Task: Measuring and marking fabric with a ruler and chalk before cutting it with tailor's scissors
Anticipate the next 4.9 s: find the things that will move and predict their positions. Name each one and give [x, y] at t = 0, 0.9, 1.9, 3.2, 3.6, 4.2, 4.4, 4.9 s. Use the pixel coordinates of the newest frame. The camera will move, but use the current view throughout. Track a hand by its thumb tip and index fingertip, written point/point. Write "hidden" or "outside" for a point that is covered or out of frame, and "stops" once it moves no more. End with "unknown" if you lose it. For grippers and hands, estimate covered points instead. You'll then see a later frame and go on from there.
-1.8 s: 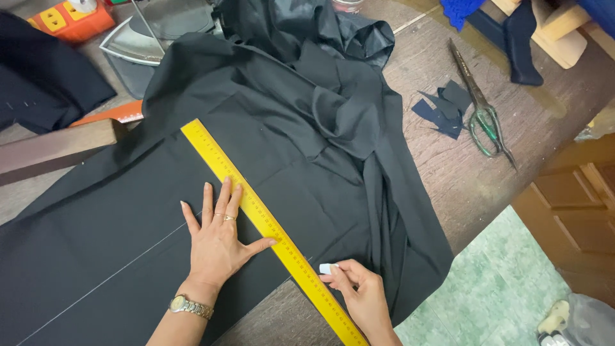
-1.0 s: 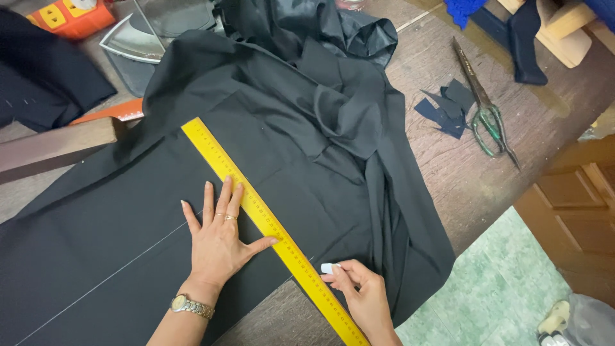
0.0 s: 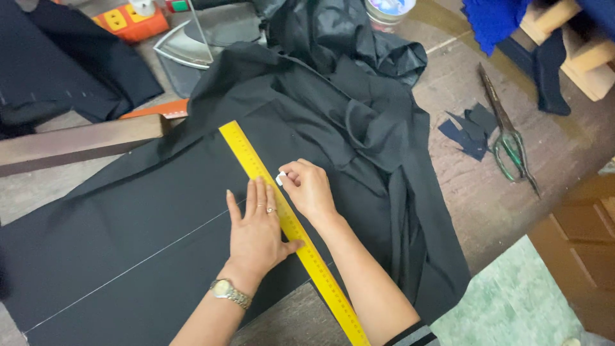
yellow ruler: [294, 235] [300, 240] [219, 253] hidden hidden hidden outside outside
white tailor's chalk: [281, 178] [351, 300] [214, 336] hidden hidden hidden outside outside
green-handled tailor's scissors: [505, 130] [505, 130] [505, 130] [505, 130] [505, 130] [505, 129] [516, 131] [411, 218]
left hand: [303, 247]/[270, 187] [305, 246]/[270, 185] outside/[168, 342] unknown
right hand: [283, 178]/[278, 172] [354, 294]/[357, 301] [218, 337]/[220, 341] [397, 223]/[386, 225] [519, 169]/[524, 160] [506, 164]/[520, 141] [511, 156]/[522, 143] [376, 216]/[388, 218]

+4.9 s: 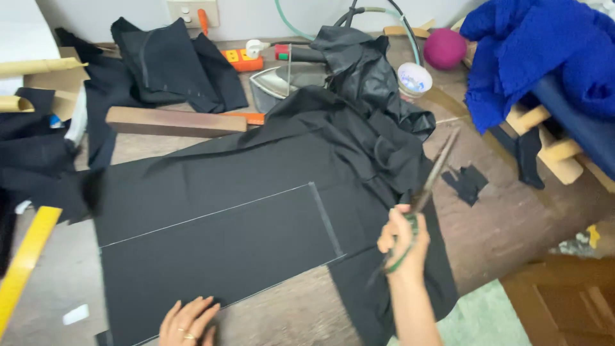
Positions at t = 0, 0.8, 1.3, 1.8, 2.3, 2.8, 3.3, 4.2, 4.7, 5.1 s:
green-handled tailor's scissors: [419, 207] outside outside outside outside outside outside outside outside outside
small black fabric strip: [103, 338] [103, 338] [103, 338] [104, 342] [111, 338] [108, 338] [107, 339] outside stops
left hand: [210, 322]/[216, 304] outside/[82, 340] outside/[74, 345] outside outside outside outside outside/[95, 336] [76, 345]/[101, 335] [79, 343]/[85, 338]
right hand: [393, 210]/[401, 212] outside outside outside outside outside outside outside outside outside

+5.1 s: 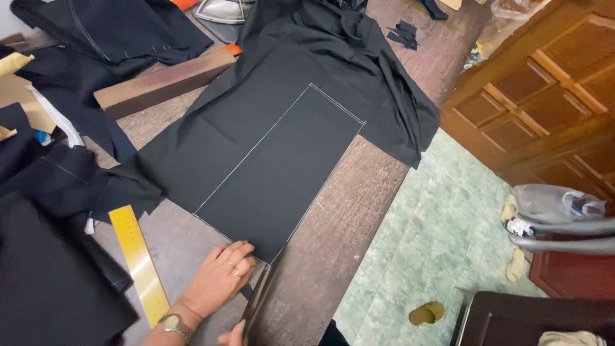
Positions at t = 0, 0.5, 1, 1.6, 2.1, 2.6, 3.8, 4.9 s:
green-handled tailor's scissors: [256, 306] [252, 297] [238, 316] [229, 327] [239, 313] [241, 312] [242, 311] [242, 307]
left hand: [252, 267]/[253, 261] [257, 261]/[262, 249] [250, 256]/[257, 255] stops
right hand: [245, 320]/[232, 330] [242, 307]/[216, 322] [234, 315]/[211, 331] [230, 324]/[207, 338] [237, 310]/[214, 328] [238, 309]/[216, 329] [240, 309]/[218, 331] [233, 305]/[216, 331]

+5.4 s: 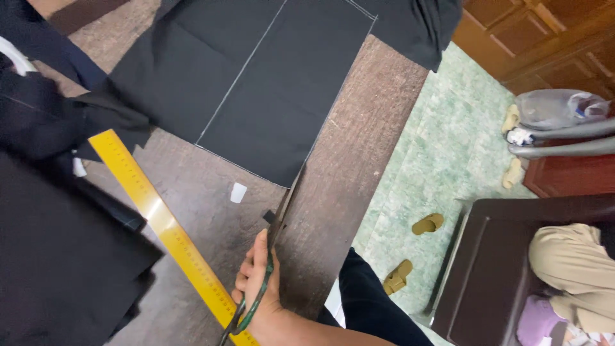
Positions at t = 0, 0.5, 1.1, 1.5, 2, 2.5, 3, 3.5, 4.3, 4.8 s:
green-handled tailor's scissors: [272, 234] [275, 235] [276, 239] [281, 213] [287, 202] [288, 201] [288, 202] [289, 201] [296, 185] [297, 181]
right hand: [264, 231]/[252, 259] [264, 237]/[249, 257] [271, 235]/[254, 261] [276, 210]/[258, 237] [284, 200]/[266, 224] [284, 199]/[266, 222] [283, 202]/[269, 226] [284, 199]/[270, 225] [294, 178]/[276, 204] [294, 175]/[277, 200]

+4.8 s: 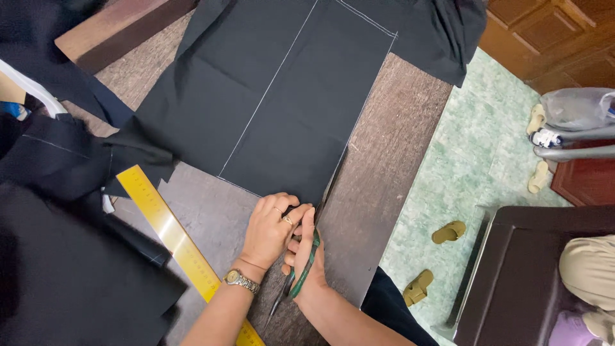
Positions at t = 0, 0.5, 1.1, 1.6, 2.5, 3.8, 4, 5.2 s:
green-handled tailor's scissors: [316, 215] [317, 214] [319, 213] [325, 198] [328, 190] [332, 184] [334, 176] [337, 171]
right hand: [314, 210]/[296, 234] [314, 209]/[299, 239] [315, 210]/[300, 236] [319, 194]/[306, 213] [320, 186]/[305, 205] [323, 176]/[312, 195] [323, 163]/[316, 182] [328, 158]/[322, 182]

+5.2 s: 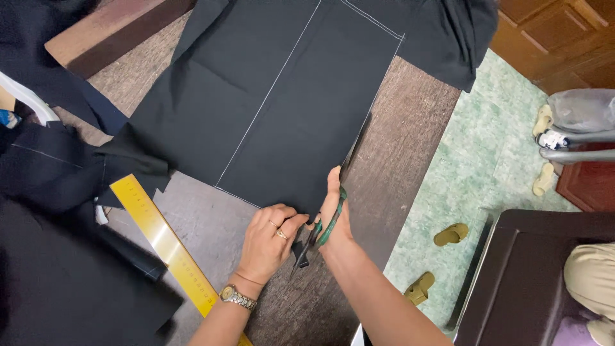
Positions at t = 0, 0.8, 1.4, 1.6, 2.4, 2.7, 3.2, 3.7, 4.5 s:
green-handled tailor's scissors: [341, 175] [347, 163] [347, 158] [346, 159] [350, 152] stops
right hand: [332, 162]/[325, 185] [341, 163]/[331, 179] [338, 159]/[329, 177] [338, 157]/[329, 175] [343, 150]/[322, 168] [345, 144]/[325, 159] [344, 147]/[328, 162] [345, 145]/[329, 163] [341, 142]/[333, 164]

